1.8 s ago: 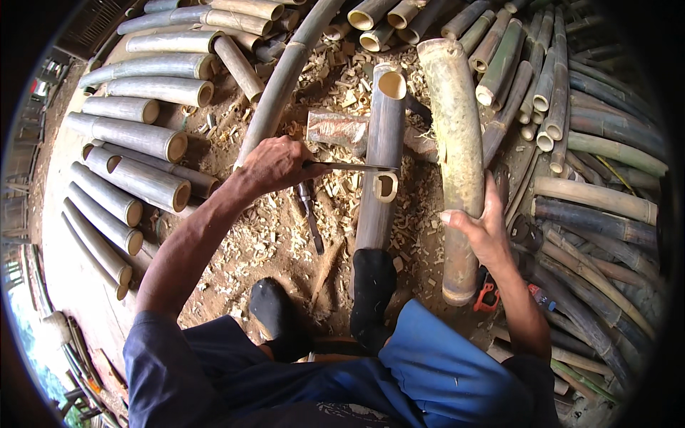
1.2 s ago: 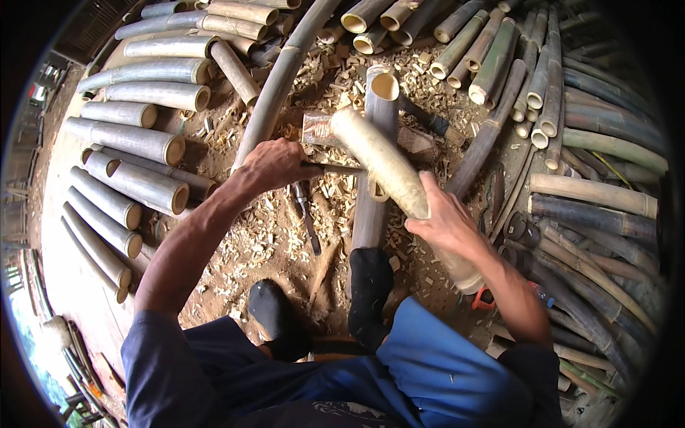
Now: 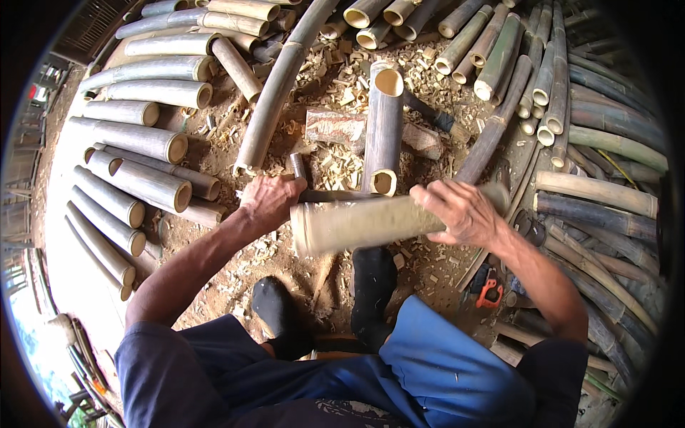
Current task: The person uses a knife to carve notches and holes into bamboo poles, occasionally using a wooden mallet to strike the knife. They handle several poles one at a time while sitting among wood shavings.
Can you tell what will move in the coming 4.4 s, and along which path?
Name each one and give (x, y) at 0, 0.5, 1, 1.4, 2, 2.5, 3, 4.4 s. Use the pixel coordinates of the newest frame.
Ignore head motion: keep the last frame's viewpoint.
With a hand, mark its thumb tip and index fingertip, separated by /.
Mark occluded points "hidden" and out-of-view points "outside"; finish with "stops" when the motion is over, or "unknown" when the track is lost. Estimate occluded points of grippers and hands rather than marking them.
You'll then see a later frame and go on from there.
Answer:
long straight knife: (326, 196) (327, 193) (366, 119) (354, 168) (352, 166) (347, 169) (349, 170) (338, 197)
pale bamboo mallet: (396, 217) (407, 213) (407, 160) (466, 173) (458, 216) (475, 210) (458, 220) (412, 229)
left hand: (291, 202)/(292, 190) (290, 190)/(292, 188) (314, 166)/(312, 160) (344, 175)/(320, 175) (336, 174)/(318, 172) (333, 174)/(314, 174) (339, 177)/(314, 179) (306, 194)/(303, 188)
right hand: (429, 225)/(417, 186) (427, 228)/(409, 194) (438, 190)/(439, 148) (460, 210)/(479, 172) (461, 251)/(476, 217) (471, 246)/(488, 214) (468, 256)/(486, 216) (439, 219)/(418, 191)

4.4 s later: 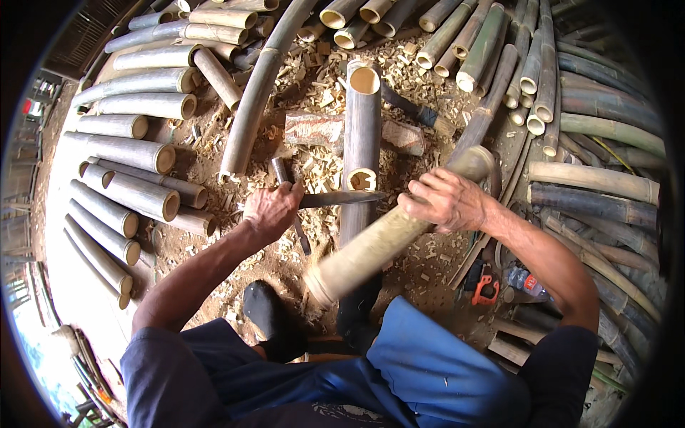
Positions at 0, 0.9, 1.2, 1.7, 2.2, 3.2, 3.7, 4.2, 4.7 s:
long straight knife: (324, 199) (330, 167) (315, 170) (313, 170) (310, 197) (312, 193) (318, 156) (200, 125) (210, 140)
pale bamboo mallet: (398, 228) (444, 134) (415, 159) (382, 184) (388, 167) (374, 233) (368, 252) (423, 231) (401, 256)
left hand: (292, 197)/(289, 192) (313, 179)/(298, 173) (297, 178)/(283, 175) (299, 177)/(282, 174) (289, 201)/(281, 193) (276, 186)/(279, 185) (301, 174)/(292, 168) (208, 153)/(186, 136) (289, 196)/(285, 183)
right hand: (427, 217)/(401, 189) (434, 173)/(452, 135) (410, 200)/(429, 157) (390, 209)/(402, 177) (400, 208)/(405, 156) (402, 227)/(369, 202) (394, 273)/(381, 229) (413, 273)/(440, 246) (412, 330)/(434, 311)

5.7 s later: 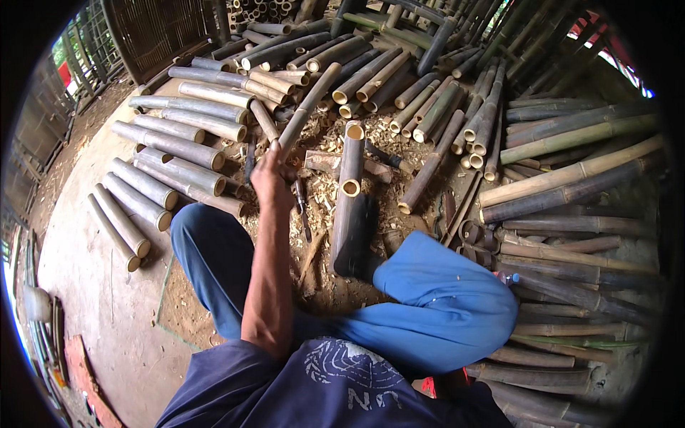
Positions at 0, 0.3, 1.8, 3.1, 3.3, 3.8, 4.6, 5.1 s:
metal chisel: (302, 208) (302, 208) (302, 208) (302, 208) (302, 208) (300, 205) (261, 213) (262, 214)
curved carving knife with black-wrapped handle: (389, 158) (389, 158) (389, 158) (389, 158) (389, 158) (390, 166) (409, 196) (366, 222)
gray bamboo pole with carved holes: (350, 182) (350, 182) (352, 187) stops
left hand: (275, 144)/(283, 150) (219, 132)/(229, 135) (350, 222)/(336, 216) (336, 229)/(328, 228) (348, 236)/(332, 235) (327, 224)/(310, 219) (296, 195)/(285, 173) (378, 257)/(406, 231)
right hand: (447, 291)/(442, 272) (449, 289)/(441, 272) (463, 201)/(437, 199) (406, 243)/(383, 256) (395, 199)/(395, 198) (399, 178)/(400, 161) (413, 184)/(402, 185) (370, 233)/(369, 230)

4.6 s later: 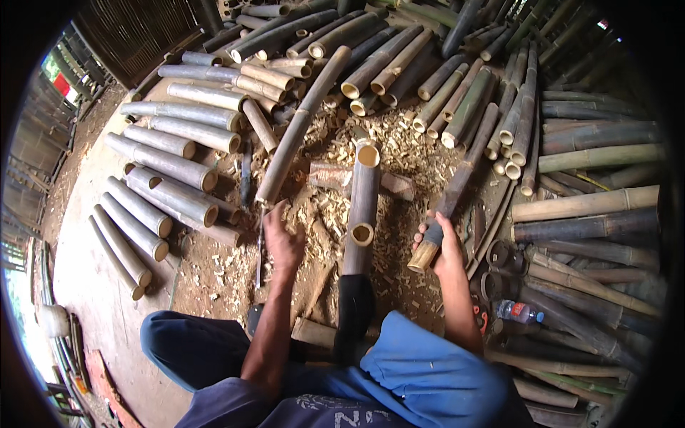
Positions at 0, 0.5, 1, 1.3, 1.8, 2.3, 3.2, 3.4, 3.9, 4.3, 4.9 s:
curved carving knife with black-wrapped handle: (432, 233) (379, 253) (382, 221) (383, 207) (367, 249) (333, 259) (343, 260) (342, 244) (354, 280) (321, 246) (331, 231)
left hand: (298, 227)/(283, 202) (392, 301)/(426, 268) (402, 249)/(423, 205) (403, 229)/(378, 186) (383, 286)/(414, 250) (311, 295)/(309, 270) (325, 299)/(316, 279) (324, 277)/(317, 258) (364, 319)/(347, 304) (306, 278)/(297, 271) (306, 252)/(301, 249)
right hand: (439, 215)/(426, 213) (385, 263)/(385, 255) (403, 245)/(403, 234) (398, 227)/(397, 226) (374, 279)/(375, 277) (355, 257)/(342, 265) (361, 257)/(349, 264) (354, 257)/(341, 258) (362, 263)/(360, 273) (347, 244)/(338, 247) (355, 238)/(347, 237)

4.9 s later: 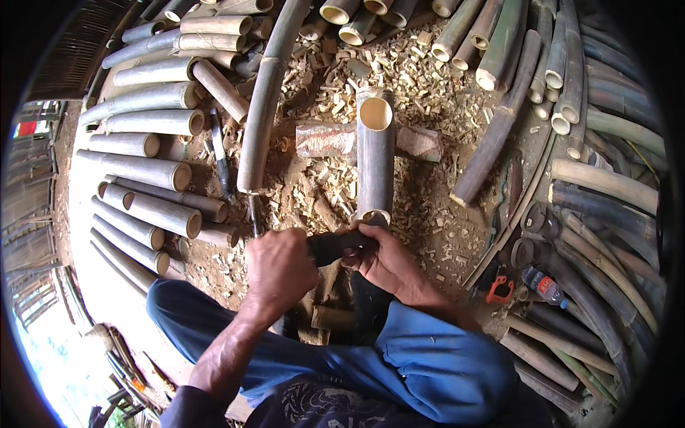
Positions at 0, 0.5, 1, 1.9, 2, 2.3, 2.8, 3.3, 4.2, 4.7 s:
curved carving knife with black-wrapped handle: (330, 246) (321, 241) (330, 242) (313, 242) (320, 260) (375, 282) (337, 274) (366, 290) (329, 267) (359, 236)
left hand: (306, 259)/(299, 256) (294, 246)/(291, 244) (313, 257)/(305, 251) (288, 269)/(289, 253) (304, 289)/(301, 273) (368, 305)/(355, 298) (315, 293)/(308, 287) (378, 313)/(363, 298) (327, 293)/(313, 277) (344, 253)/(334, 250)
right hand: (365, 227)/(355, 227) (357, 226)/(346, 224) (363, 222)/(352, 224) (351, 235)/(337, 238) (355, 240)/(343, 246) (380, 245)/(375, 251) (366, 250)/(351, 255) (370, 250)/(372, 251) (343, 234)/(337, 238) (370, 223)/(355, 226)

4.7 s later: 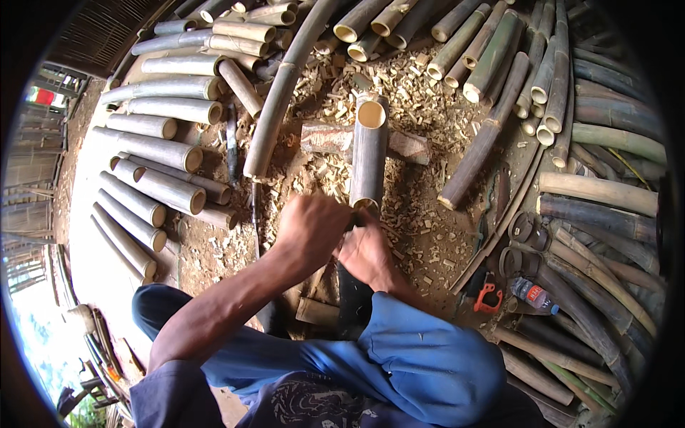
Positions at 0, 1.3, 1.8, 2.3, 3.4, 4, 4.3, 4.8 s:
curved carving knife with black-wrapped handle: (348, 221) (413, 224) (396, 177) (422, 233) (402, 247) (396, 253) (366, 265) (324, 217)
left hand: (332, 234)/(323, 230) (420, 253)/(455, 227) (398, 195)/(363, 141) (423, 247)/(436, 178) (399, 257)/(426, 219) (401, 268)/(435, 224) (358, 289)/(350, 239) (299, 226)/(304, 215)
right hand: (359, 213)/(344, 214) (426, 218)/(426, 212) (388, 187)/(384, 183) (410, 233)/(416, 213) (392, 226)/(396, 215) (378, 224)/(379, 223) (376, 244)/(363, 245) (348, 216)/(333, 219)

